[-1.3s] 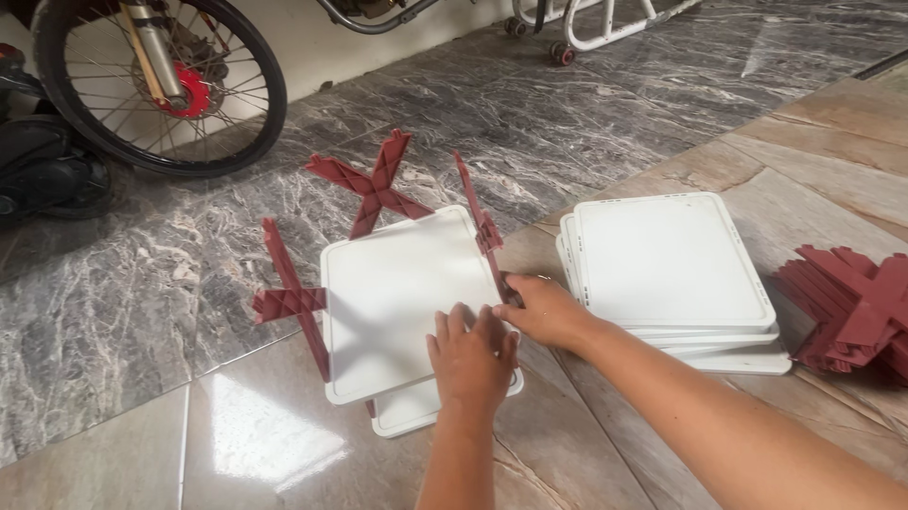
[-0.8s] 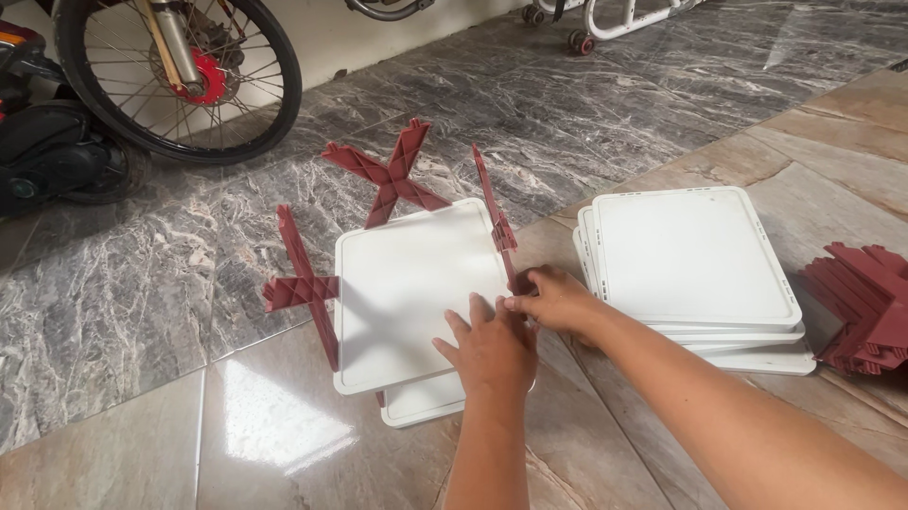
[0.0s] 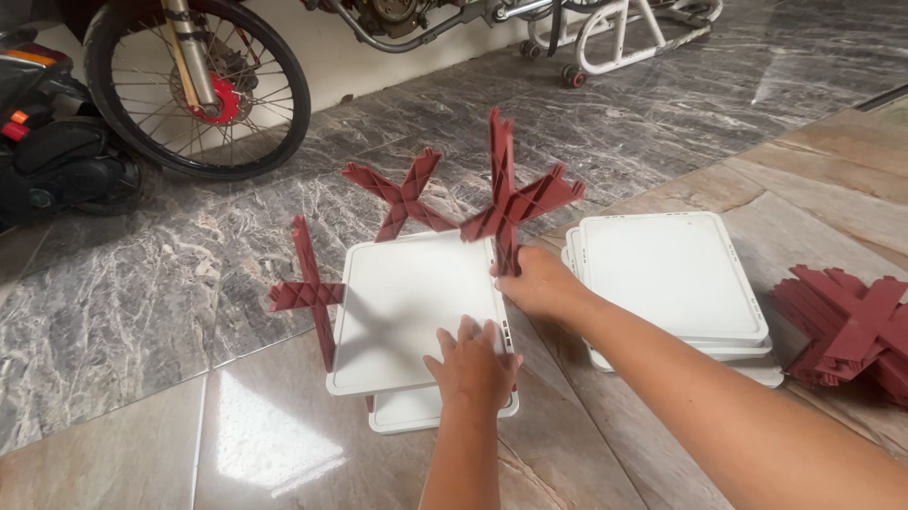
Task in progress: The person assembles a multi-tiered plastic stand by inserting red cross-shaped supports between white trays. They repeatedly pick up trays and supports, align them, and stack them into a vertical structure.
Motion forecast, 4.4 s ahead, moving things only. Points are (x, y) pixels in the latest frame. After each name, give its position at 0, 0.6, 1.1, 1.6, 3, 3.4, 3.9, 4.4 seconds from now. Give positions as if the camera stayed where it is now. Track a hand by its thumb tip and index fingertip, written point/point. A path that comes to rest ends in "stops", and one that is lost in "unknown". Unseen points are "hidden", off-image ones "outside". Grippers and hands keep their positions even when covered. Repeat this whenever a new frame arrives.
red cross-shaped support: (508, 210) (529, 215) (537, 250) (580, 254) (863, 288) (906, 323) (907, 333) outside
left hand: (519, 361)/(490, 325) (534, 267)/(528, 255) (531, 276)/(533, 271) (563, 275)/(567, 272) (776, 341)/(756, 287) (797, 361)/(778, 308) (782, 363)/(764, 315) (707, 341)/(684, 297)
right hand: (501, 284)/(499, 278) (535, 274)/(543, 268) (550, 308)/(541, 290) (603, 300)/(600, 271) (881, 337)/(902, 308) outside outside (827, 322)/(817, 295)

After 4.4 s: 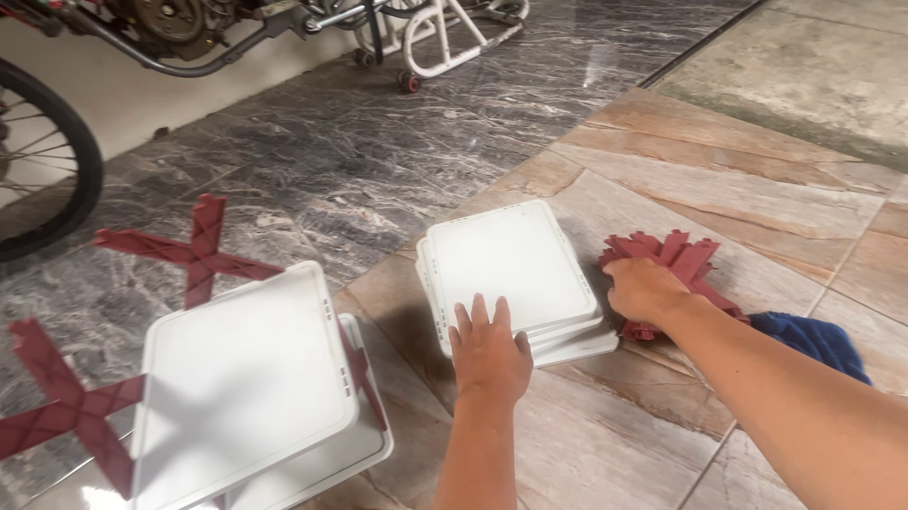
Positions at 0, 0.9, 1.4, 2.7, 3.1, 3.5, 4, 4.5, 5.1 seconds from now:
red cross-shaped support: (667, 278) (653, 290) (653, 290) hidden hidden hidden hidden hidden hidden
white tiered stand with red cross supports: (244, 390) (248, 383) (261, 368) (229, 376) (229, 381) (221, 391) (192, 413) (203, 400) (253, 370)
left hand: (521, 337)/(499, 300) (363, 378)/(335, 344) (349, 401)/(350, 389) (249, 462)/(213, 460) (337, 412)/(293, 372) (309, 381)/(283, 383) (306, 411)/(255, 403) (306, 410)/(293, 414) (265, 459)/(269, 429)
right hand: (616, 291)/(608, 268) (481, 310)/(464, 293) (419, 335)/(403, 315) (343, 383)/(311, 369) (371, 359)/(340, 322) (348, 370)/(338, 359) (324, 451)/(323, 458) (360, 381)/(348, 374) (271, 431)/(276, 411)

